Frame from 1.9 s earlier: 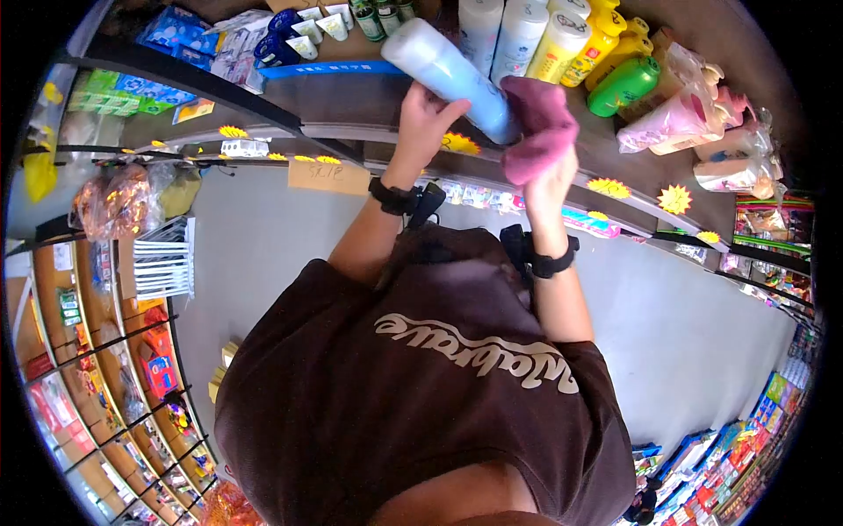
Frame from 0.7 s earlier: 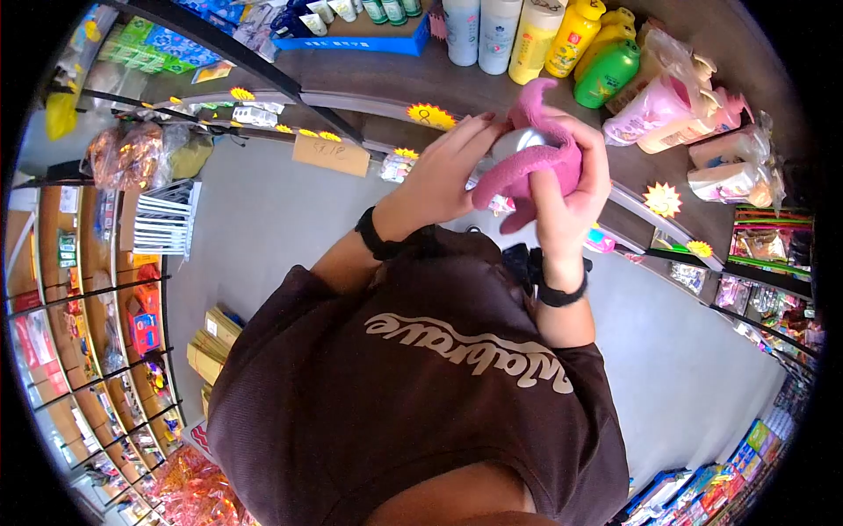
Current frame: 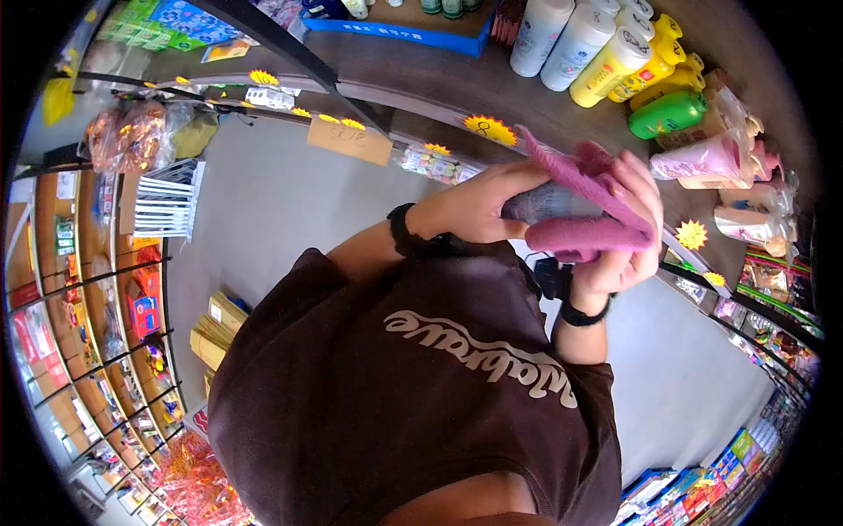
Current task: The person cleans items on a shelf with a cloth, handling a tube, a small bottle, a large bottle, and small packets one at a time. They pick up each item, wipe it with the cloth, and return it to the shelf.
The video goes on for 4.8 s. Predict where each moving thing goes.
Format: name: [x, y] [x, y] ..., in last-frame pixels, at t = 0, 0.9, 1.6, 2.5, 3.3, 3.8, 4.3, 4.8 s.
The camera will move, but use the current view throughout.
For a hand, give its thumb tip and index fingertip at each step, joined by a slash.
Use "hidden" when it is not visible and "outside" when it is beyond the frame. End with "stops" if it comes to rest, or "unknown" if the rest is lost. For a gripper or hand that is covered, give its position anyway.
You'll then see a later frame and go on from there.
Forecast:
pink cloth: [587, 204] [471, 119] [474, 126] [490, 126] [540, 84] [583, 117] [572, 116] [567, 165]
light blue bottle with white cap: [551, 204] [420, 58] [396, 92] [396, 70] [509, 138] [546, 133] [511, 66] [516, 80]
left hand: [541, 234]/[570, 160] [457, 84]/[399, 45] [385, 83]/[394, 49] [417, 96]/[409, 35] [487, 146]/[495, 72] [535, 151]/[551, 88] [540, 134]/[511, 55] [485, 53]/[520, 42]
right hand: [594, 213]/[598, 177] [463, 134]/[485, 81] [479, 124]/[481, 97] [526, 91]/[516, 66] [551, 139]/[536, 106] [579, 140]/[584, 101] [557, 128]/[570, 99] [609, 122]/[577, 105]

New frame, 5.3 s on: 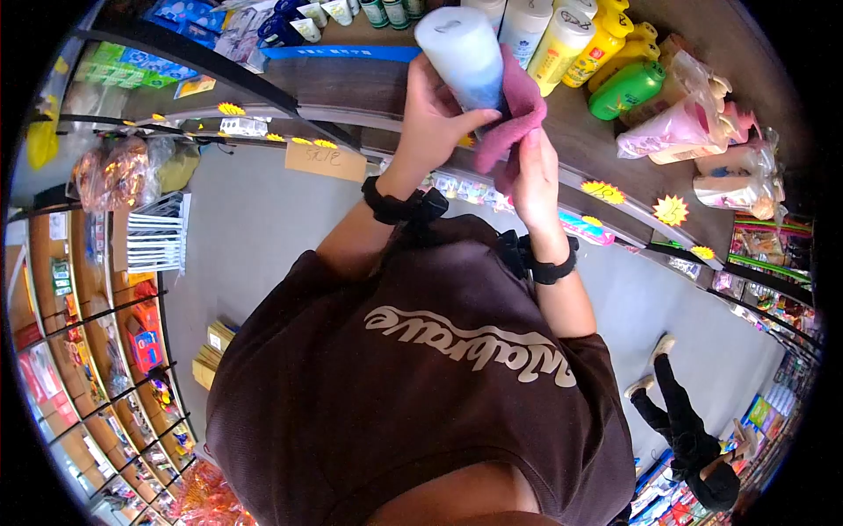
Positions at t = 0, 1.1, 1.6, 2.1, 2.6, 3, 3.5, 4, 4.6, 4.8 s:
pink cloth: [515, 113] [584, 91] [578, 89] [571, 122] [534, 97] [523, 98] [492, 87] [458, 87] [460, 95] [465, 96]
light blue bottle with white cap: [468, 66] [565, 79] [542, 87] [549, 77] stops
stack of small pink packets: [448, 28] [448, 28] [448, 28] hidden hidden hidden [449, 29] [435, 45] [419, 76] [429, 73]
left hand: [498, 115]/[449, 44] [557, 113]/[541, 66] [439, 27]/[425, 8] [461, 25]/[453, 7] [458, 22]/[449, 8] [451, 15]/[447, 14] [445, 32]/[438, 29] [423, 61]/[417, 60] [412, 90]/[401, 65] [431, 93]/[412, 52]
right hand: [531, 125]/[504, 104] [573, 94]/[592, 77] [571, 90]/[587, 76] [611, 113]/[627, 97] [567, 97]/[578, 76] [550, 90]/[562, 69] [512, 76]/[516, 57] [470, 62]/[470, 51] [476, 67]/[473, 63] [483, 67]/[480, 64]

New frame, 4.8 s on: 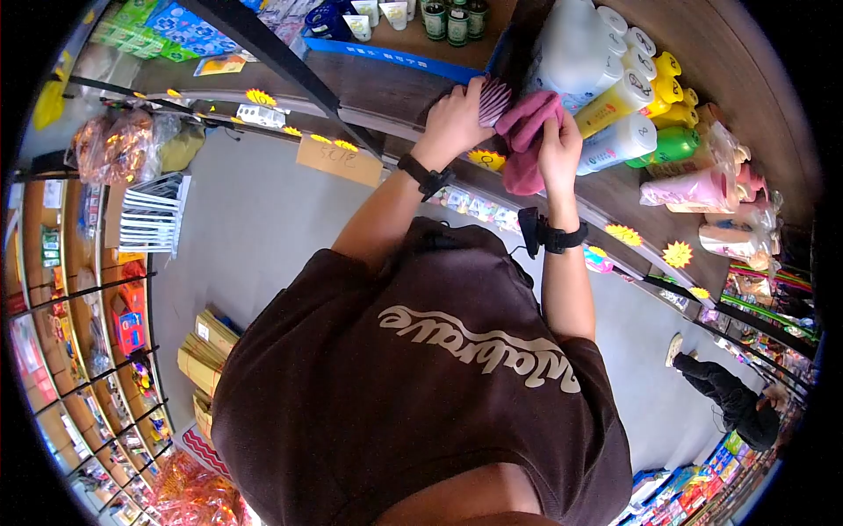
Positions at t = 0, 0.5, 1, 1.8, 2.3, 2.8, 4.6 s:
stack of small pink packets: [491, 103] [489, 105] [422, 38] [439, 39] [441, 40] [443, 42] [452, 44]
left hand: [490, 123]/[479, 78] [487, 117]/[477, 68] [427, 35]/[410, 13] [424, 37]/[448, 16] [416, 36]/[424, 9] [425, 32]/[419, 13] [429, 51]/[429, 20]
right hand: [550, 110]/[545, 105] [571, 120]/[562, 111] [566, 112]/[558, 101] [565, 118]/[554, 107] [566, 121]/[557, 110] [562, 116]/[554, 107] [575, 123]/[568, 110]

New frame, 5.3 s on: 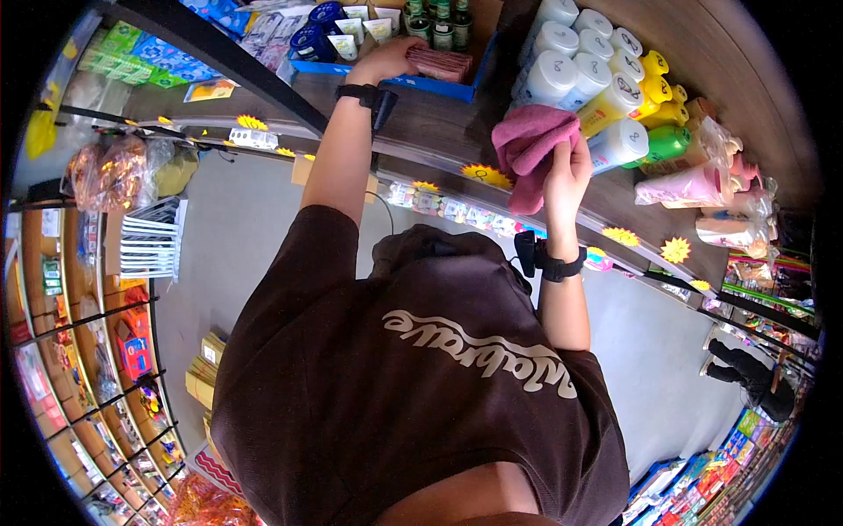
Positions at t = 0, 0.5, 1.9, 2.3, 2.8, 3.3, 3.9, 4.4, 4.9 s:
pink cloth: [531, 147] [506, 130] [486, 107] [490, 107] [486, 108] [489, 112] [488, 113] [494, 117] [495, 117]
stack of small pink packets: [439, 63] [435, 58] [413, 47] [425, 62] [426, 61] [440, 63] [445, 65] stops
left hand: [416, 69]/[427, 38] [414, 51]/[417, 35] [403, 38]/[406, 24] [417, 50]/[411, 36] [429, 63]/[421, 47] [436, 67]/[429, 44] [439, 71]/[441, 53] [439, 58]/[429, 51] [435, 65]/[437, 56]
right hand: [564, 132]/[556, 119] [532, 112]/[525, 100] [523, 74]/[515, 58] [530, 79]/[518, 63] [524, 81]/[512, 65] [527, 85]/[515, 69] [527, 86]/[513, 71] [532, 91]/[519, 74] [533, 92]/[521, 74]

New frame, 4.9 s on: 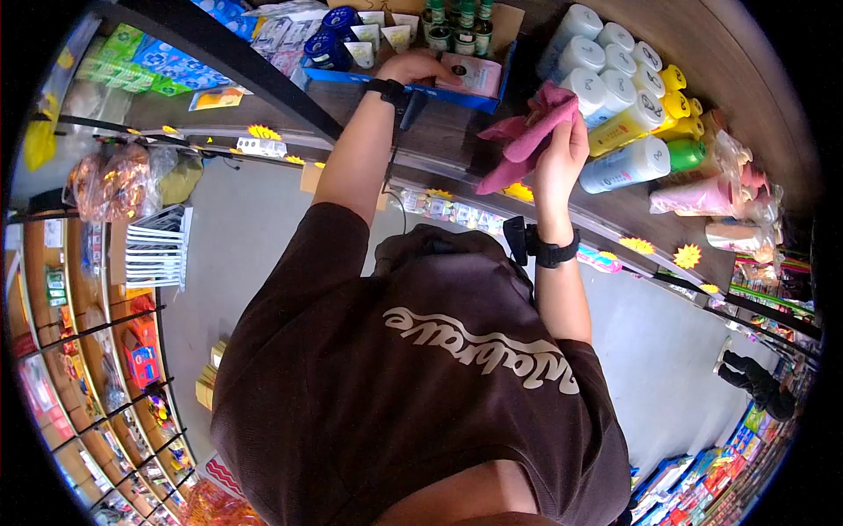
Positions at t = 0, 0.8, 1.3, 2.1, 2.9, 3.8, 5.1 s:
pink cloth: [527, 135] [528, 138] [528, 142] [607, 183] [603, 152] [650, 195] [553, 206]
stack of small pink packets: [469, 75] [446, 68] [449, 68] [464, 74] stops
light blue bottle with white cap: [584, 92] [584, 92] [584, 92] [584, 92] [595, 121] [641, 181] [555, 136]
left hand: [458, 75]/[458, 65] [443, 77]/[445, 53] [448, 80]/[440, 53] [539, 114]/[525, 71] [581, 145]/[565, 106] [589, 201]/[588, 134] [508, 146]/[518, 91]
right hand: [565, 111]/[553, 92] [564, 117]/[553, 98] [565, 120]/[552, 102] [652, 178]/[650, 150] [606, 160]/[621, 129] [621, 190]/[667, 152] [549, 197]/[558, 157]

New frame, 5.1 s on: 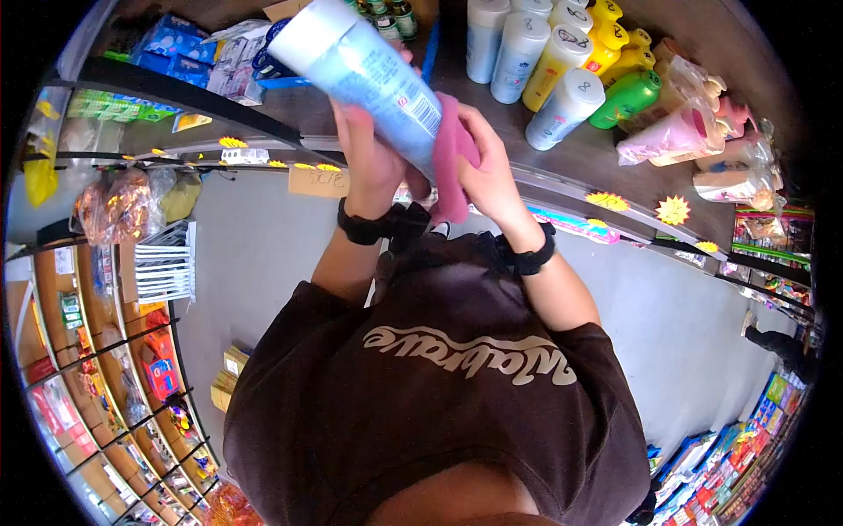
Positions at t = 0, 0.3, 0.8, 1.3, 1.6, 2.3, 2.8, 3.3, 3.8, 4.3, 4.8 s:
pink cloth: [452, 158] [475, 147] [459, 185] [509, 126] [465, 148] [484, 86] [564, 105] [590, 119] [571, 110] [481, 103] [481, 140]
light blue bottle with white cap: [365, 82] [378, 105] [396, 144] [452, 119] [376, 108] [338, 80] [354, 79] stops
light blue bottle with white cap: [485, 38] [485, 38] [485, 38] [485, 38] [485, 38] [485, 38] [485, 38] [484, 32] [455, 21] [466, 122] [436, 96]
left hand: [343, 106]/[371, 55] [378, 109]/[380, 79] [368, 168]/[381, 111] [462, 152]/[448, 103] [403, 147]/[389, 77] [361, 90]/[331, 60] [366, 83]/[336, 57] [484, 29]/outside [477, 33]/[439, 1] [478, 146]/[466, 90] [428, 123]/[403, 65]
right hand: [444, 149]/[448, 107] [449, 178]/[468, 135] [447, 215]/[459, 163] [484, 160]/[482, 113] [459, 134]/[451, 104] [537, 99]/[526, 75] [613, 133]/[599, 96] [636, 150]/[635, 117] [605, 132]/[597, 98] [485, 111]/[479, 81] [482, 131]/[481, 96]

